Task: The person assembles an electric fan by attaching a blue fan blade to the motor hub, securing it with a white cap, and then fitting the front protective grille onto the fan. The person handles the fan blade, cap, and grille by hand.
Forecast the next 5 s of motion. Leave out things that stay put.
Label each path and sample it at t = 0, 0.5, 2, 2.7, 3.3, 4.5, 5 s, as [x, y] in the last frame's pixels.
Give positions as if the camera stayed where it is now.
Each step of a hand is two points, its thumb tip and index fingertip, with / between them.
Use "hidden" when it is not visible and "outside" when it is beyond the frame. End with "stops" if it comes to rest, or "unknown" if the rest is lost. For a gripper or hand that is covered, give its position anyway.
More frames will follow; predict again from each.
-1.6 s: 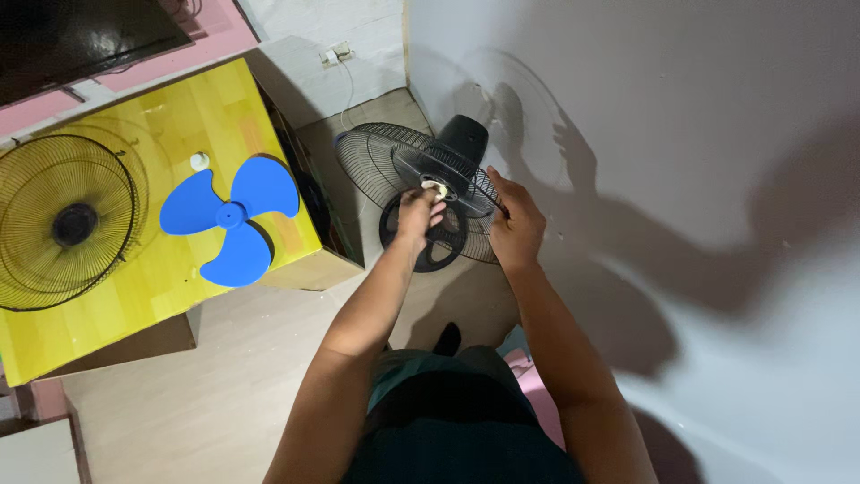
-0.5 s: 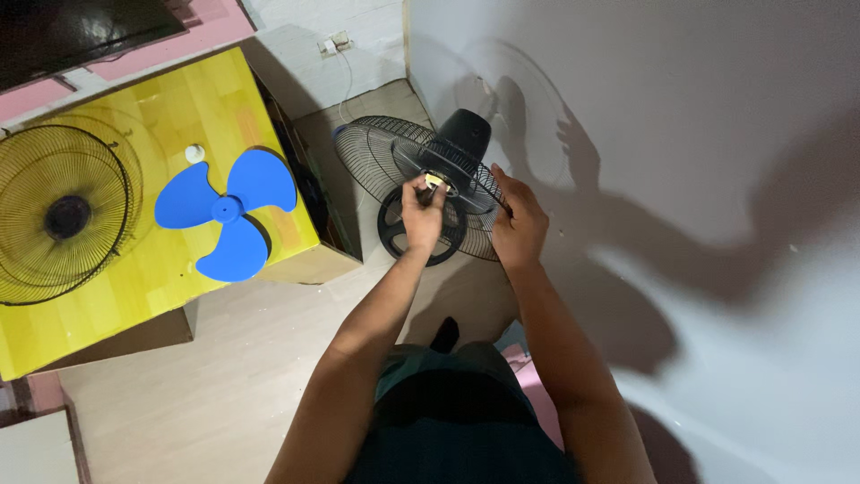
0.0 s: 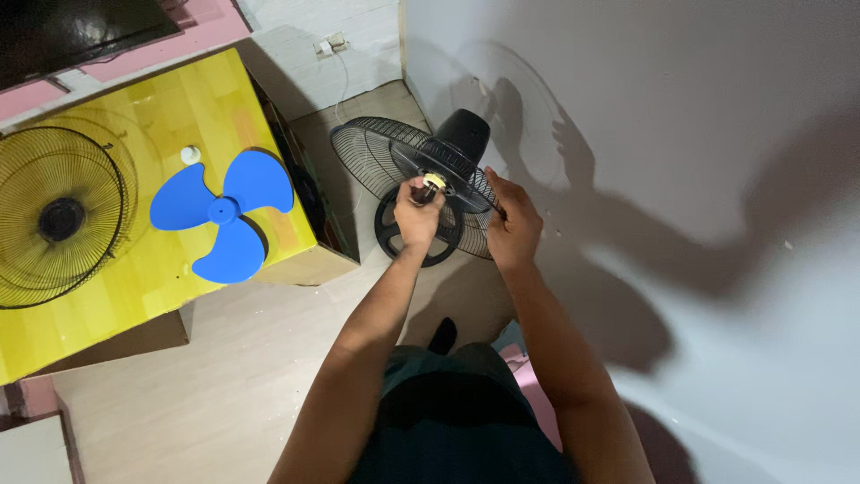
left hand: [440, 191]/[425, 184] [445, 196]/[425, 184] [430, 176]/[424, 185] [441, 194]/[425, 181] [442, 187]/[429, 188] [451, 196]/[427, 185] [438, 185]/[434, 189]

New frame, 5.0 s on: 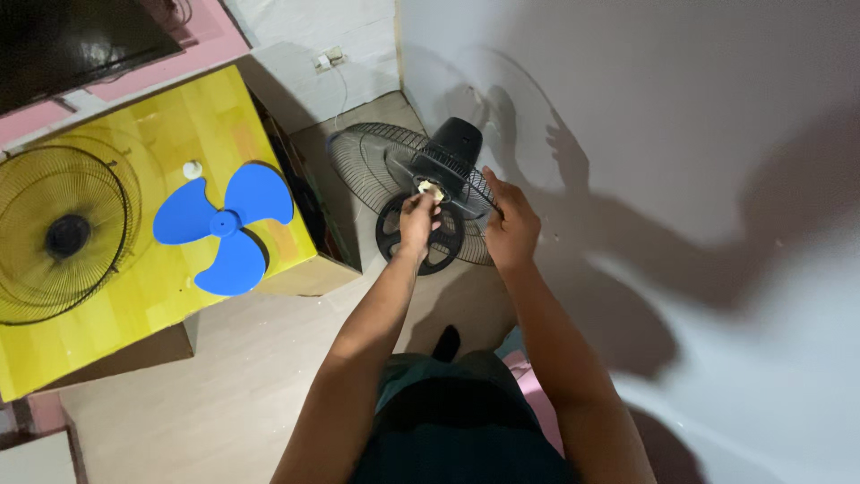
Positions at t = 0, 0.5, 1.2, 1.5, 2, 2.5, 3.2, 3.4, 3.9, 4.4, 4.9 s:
left hand: [433, 189]/[430, 194] [443, 189]/[422, 187] [439, 197]/[422, 190] [444, 200]/[421, 183] [438, 192]/[421, 189] [440, 195]/[422, 188] [446, 199]/[428, 187] [445, 200]/[429, 185] [449, 207]/[430, 187] [443, 206]/[417, 189] [416, 222]/[401, 206]
right hand: [503, 207]/[488, 169] [500, 209]/[487, 171] [501, 211]/[488, 172] [502, 208]/[488, 168] [499, 211]/[488, 169] [518, 159]/[508, 149] [465, 151]/[492, 139] [468, 156]/[501, 145] [468, 158]/[496, 139] [478, 158]/[504, 136] [484, 160]/[487, 135]

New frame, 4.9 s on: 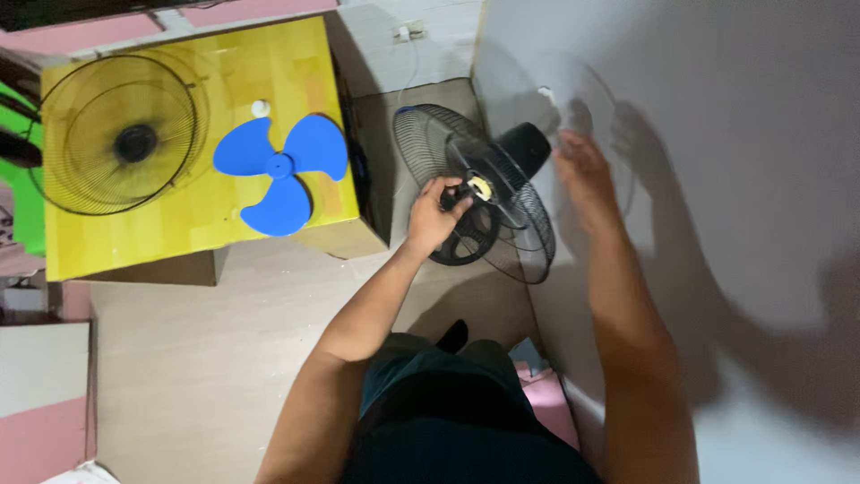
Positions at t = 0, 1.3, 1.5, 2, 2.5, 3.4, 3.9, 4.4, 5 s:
blue fan blade: [279, 165] [279, 165] [279, 172] [281, 170] [286, 159] [374, 202] [440, 212] [454, 212] [451, 208]
left hand: [468, 202]/[456, 183] [253, 224]/[224, 207] [254, 219]/[237, 218] [260, 217]/[235, 204] [248, 200]/[230, 187] [378, 214]/[368, 196] [434, 212]/[443, 209] [439, 209]/[450, 212] [435, 204]/[452, 212]
right hand: [552, 153]/[559, 130] [306, 218]/[315, 202] [303, 222]/[319, 206] [300, 218]/[310, 215] [313, 203]/[318, 197] [403, 261]/[412, 238] [503, 210]/[496, 206] [488, 235]/[498, 214] [522, 251]/[508, 229]

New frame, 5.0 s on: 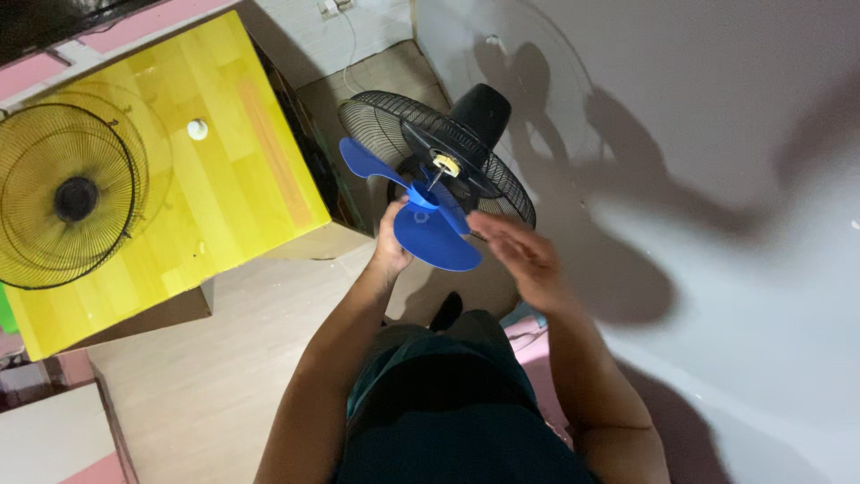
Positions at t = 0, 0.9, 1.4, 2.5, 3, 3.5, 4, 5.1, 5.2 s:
blue fan blade: [422, 198] [419, 200] [420, 201] [416, 200] [426, 186] [433, 183] stops
left hand: [404, 198]/[423, 202] [402, 201]/[420, 196] [404, 203]/[421, 196] [408, 200]/[423, 200] [430, 195]/[414, 181] [434, 196]/[421, 183] [437, 195]/[419, 178] [443, 194]/[418, 174] [445, 200]/[414, 179]
right hand: [496, 240]/[478, 219] [536, 109]/[536, 92] [490, 116]/[516, 87] [483, 126]/[497, 96] [479, 128]/[496, 97] [484, 131]/[497, 104] [484, 134]/[495, 104] [486, 134]/[504, 98] [486, 134]/[505, 95]

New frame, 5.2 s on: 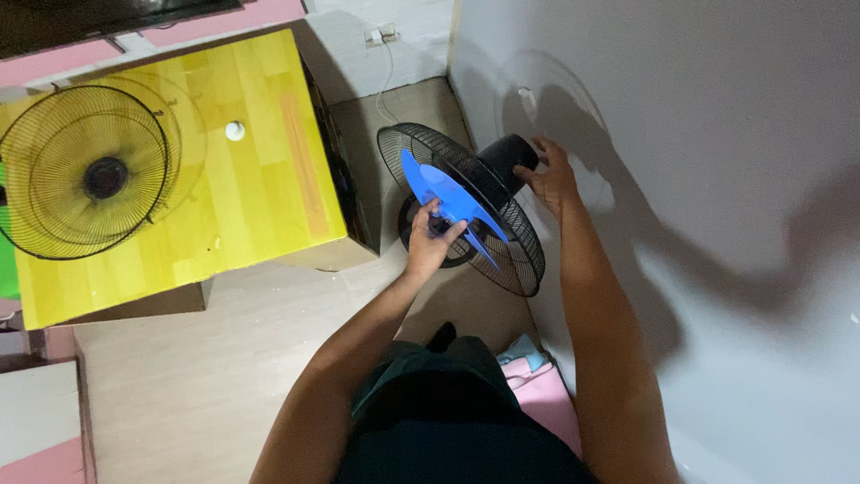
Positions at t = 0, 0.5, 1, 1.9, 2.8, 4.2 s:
white blade cap: [235, 130] [235, 130] [235, 130] [235, 130] hidden [409, 231]
left hand: [463, 227]/[437, 202] [455, 225]/[439, 202] [403, 220]/[402, 221] [285, 220]/[283, 213] [251, 163]/[247, 133] [412, 233]/[409, 228]
right hand: [512, 171]/[535, 138] [510, 183]/[527, 151] [502, 189]/[506, 173] [322, 229]/[319, 219] [326, 217]/[330, 208] [448, 247]/[448, 237]

